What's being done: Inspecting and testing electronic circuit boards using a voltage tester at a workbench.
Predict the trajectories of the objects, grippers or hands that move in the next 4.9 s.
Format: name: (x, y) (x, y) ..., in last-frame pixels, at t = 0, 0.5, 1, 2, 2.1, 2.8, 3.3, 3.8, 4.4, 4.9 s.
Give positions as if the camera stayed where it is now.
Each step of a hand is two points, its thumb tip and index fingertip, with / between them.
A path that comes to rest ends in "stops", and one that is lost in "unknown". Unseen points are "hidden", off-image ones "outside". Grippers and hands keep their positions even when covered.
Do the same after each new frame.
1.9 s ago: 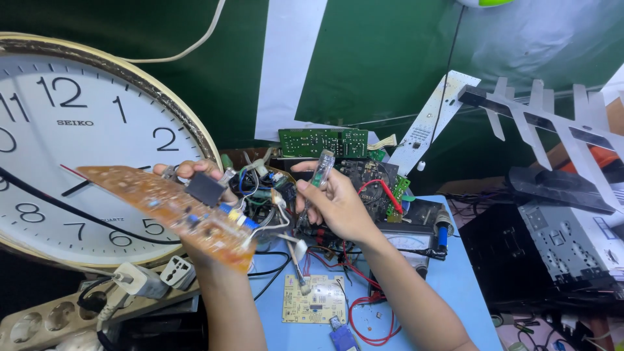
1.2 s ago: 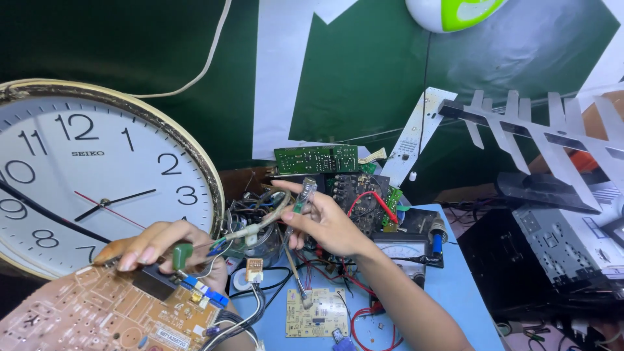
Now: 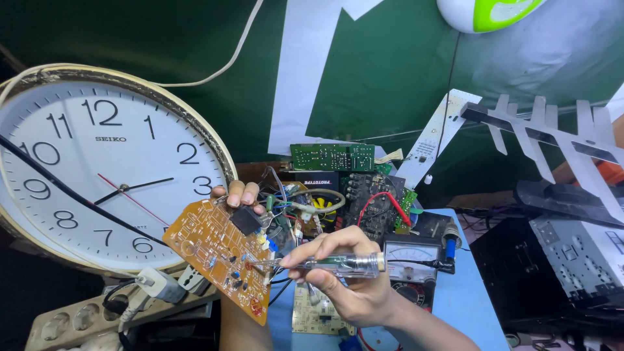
orange and green circuit board with wires: (222, 253) (234, 247) (282, 234) (297, 194) (295, 193) (294, 193) (293, 192) (284, 184) (261, 174) (273, 175)
clear voltage tester screwdriver: (327, 264) (334, 258) (395, 195) (351, 175) (349, 175) (352, 171) (357, 167) (366, 166) (381, 165) (365, 168)
left hand: (218, 206)/(221, 192) (224, 209)/(230, 189) (250, 197)/(260, 179) (265, 176)/(262, 166) (263, 176)/(260, 166) (260, 176)/(259, 165) (259, 175)/(255, 163) (247, 173)/(241, 162) (219, 176)/(211, 163) (237, 172)/(230, 159)
right hand: (315, 273)/(320, 254) (327, 267)/(335, 246) (390, 193)/(398, 179) (335, 181)/(344, 165) (333, 179)/(342, 164) (339, 173)/(344, 149) (344, 171)/(349, 145) (353, 167)/(361, 146) (375, 162)/(383, 150) (356, 167)/(365, 155)

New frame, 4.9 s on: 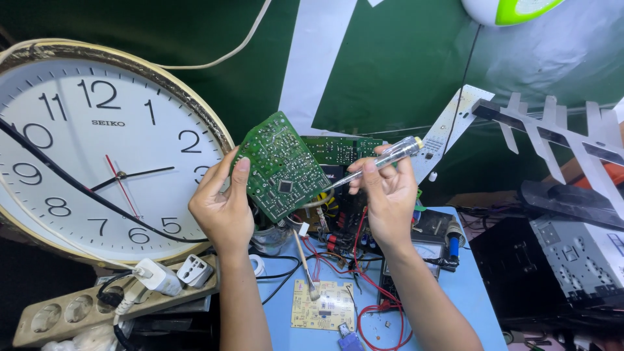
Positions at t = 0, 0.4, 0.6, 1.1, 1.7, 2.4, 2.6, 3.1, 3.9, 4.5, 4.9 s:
orange and green circuit board with wires: (281, 167) (287, 174) (286, 174) (285, 177) (350, 176) (416, 188) (418, 192) (418, 191) (391, 170) (333, 157) (323, 150)
clear voltage tester screwdriver: (377, 163) (373, 161) (372, 161) (368, 162) (394, 149) (486, 170) (495, 178) (506, 166) (467, 159) (400, 159) (378, 166)
left hand: (244, 162)/(237, 149) (251, 162)/(246, 150) (248, 162)/(243, 150) (252, 162)/(249, 151) (332, 173)/(330, 161) (380, 223)/(391, 212) (387, 220)/(378, 207) (382, 219)/(353, 154) (327, 190)/(337, 185) (315, 168)/(305, 171) (304, 161)/(296, 165)
right hand: (369, 162)/(377, 149) (358, 162)/(369, 151) (357, 162)/(367, 151) (352, 160)/(362, 150) (378, 155)/(384, 143) (441, 162)/(474, 160) (465, 171)/(484, 165) (474, 155)/(477, 152) (446, 156)/(450, 143) (385, 151)/(380, 150) (354, 169)/(365, 159)

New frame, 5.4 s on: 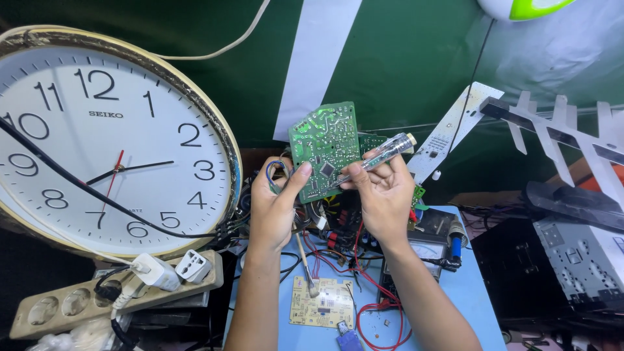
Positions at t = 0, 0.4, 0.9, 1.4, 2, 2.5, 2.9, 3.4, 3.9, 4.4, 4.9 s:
orange and green circuit board with wires: (327, 151) (323, 152) (319, 151) (291, 132) (316, 135) (346, 122) (358, 126) (316, 135) (303, 143) (293, 155) (279, 168)
clear voltage tester screwdriver: (375, 160) (375, 160) (383, 158) (376, 162) (381, 165) (415, 179) (410, 181) (376, 165) (369, 168) (345, 179) (332, 184)
left hand: (305, 165)/(295, 170) (300, 165)/(291, 170) (296, 161)/(286, 168) (269, 160)/(260, 158) (247, 164)/(224, 161) (299, 191)/(286, 148) (276, 168)/(269, 146) (260, 168)/(259, 157) (272, 195)/(264, 170) (230, 188)/(221, 174) (237, 188)/(226, 180)
right hand: (353, 164)/(364, 156) (354, 163)/(365, 154) (364, 157)/(373, 153) (360, 160)/(363, 158) (351, 161)/(356, 150) (385, 164)/(390, 149) (382, 166)/(390, 155) (348, 163)/(351, 154) (334, 169)/(338, 162) (321, 181)/(326, 162) (312, 190)/(315, 167)

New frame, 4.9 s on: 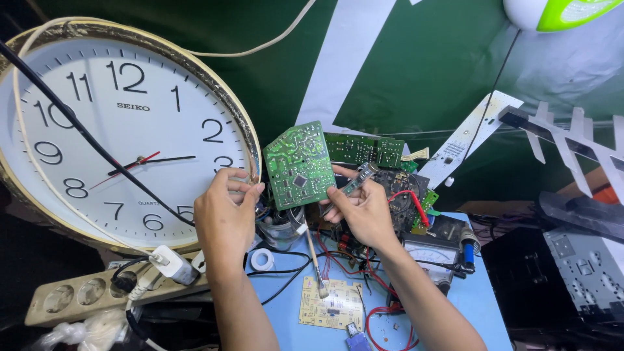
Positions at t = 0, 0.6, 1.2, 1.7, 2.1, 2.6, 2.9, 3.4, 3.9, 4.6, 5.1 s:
clear voltage tester screwdriver: (351, 185) (345, 188) (330, 190) (337, 183) (368, 172) stops
left hand: (260, 185)/(248, 176) (260, 187)/(247, 182) (261, 187)/(247, 181) (274, 185)/(257, 184) (307, 203)/(297, 180) (313, 204)/(297, 175) (311, 201)/(293, 156) (310, 203)/(294, 155) (315, 199)/(300, 161) (318, 185)/(320, 186) (319, 189)/(319, 191)
right hand: (332, 191)/(334, 168) (325, 183)/(329, 167) (314, 193)/(320, 167) (323, 188)/(325, 184) (351, 175)/(346, 167) (341, 173)/(357, 157) (342, 171)/(357, 167) stops

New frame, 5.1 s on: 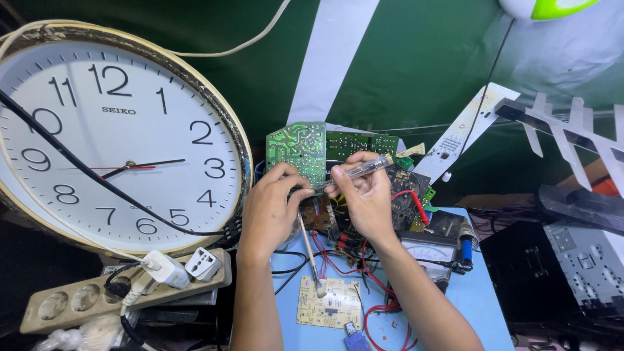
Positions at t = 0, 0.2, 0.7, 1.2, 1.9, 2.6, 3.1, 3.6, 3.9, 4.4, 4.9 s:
clear voltage tester screwdriver: (358, 173) (354, 174) (355, 171) (348, 170) (411, 172) (378, 188) (375, 192) (399, 184) (436, 169) (455, 162) (411, 179)
left hand: (310, 189)/(310, 190) (322, 197)/(327, 184) (320, 205)/(330, 193) (330, 214)/(335, 188) (355, 224)/(357, 189) (353, 226)/(356, 204) (358, 223)/(356, 200) (362, 220)/(356, 198) (366, 220)/(359, 205) (366, 220)/(361, 209) (370, 227)/(364, 213)
right hand: (336, 170)/(348, 161) (335, 173)/(346, 164) (334, 177)/(344, 162) (332, 185)/(336, 160) (401, 177)/(411, 158) (375, 202)/(377, 190) (372, 206)/(373, 192) (388, 195)/(393, 183) (424, 171)/(430, 162) (445, 160)/(453, 150) (405, 186)/(415, 172)

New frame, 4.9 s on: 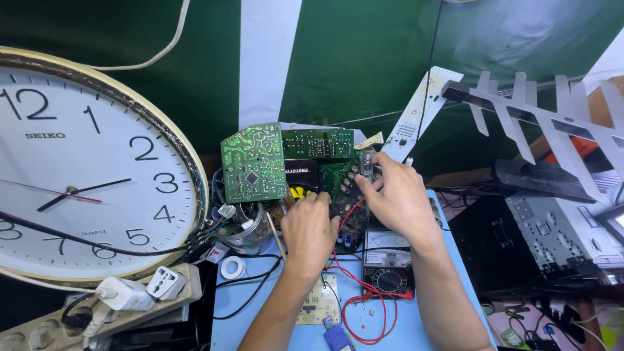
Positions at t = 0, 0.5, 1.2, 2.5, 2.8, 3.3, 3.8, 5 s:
clear voltage tester screwdriver: (366, 170) (369, 168) (370, 177) (434, 156) (473, 149) (385, 167) (335, 200) (386, 173)
black and green circuit board with audio jacks: (352, 200) (351, 200) (350, 198) (353, 178) (359, 200) (324, 189) (263, 228) (249, 209)
left hand: (334, 221)/(326, 208) (334, 225)/(332, 202) (337, 231)/(332, 188) (322, 205)/(315, 175) (306, 209)/(320, 180) (308, 203)/(307, 173) (286, 190)/(283, 177) (274, 201)/(273, 193)
right hand: (360, 178)/(370, 162) (365, 180)/(375, 164) (358, 179)/(365, 166) (430, 149)/(434, 138) (467, 139)/(469, 124) (370, 177)/(373, 158) (333, 211)/(334, 199) (371, 174)/(380, 153)

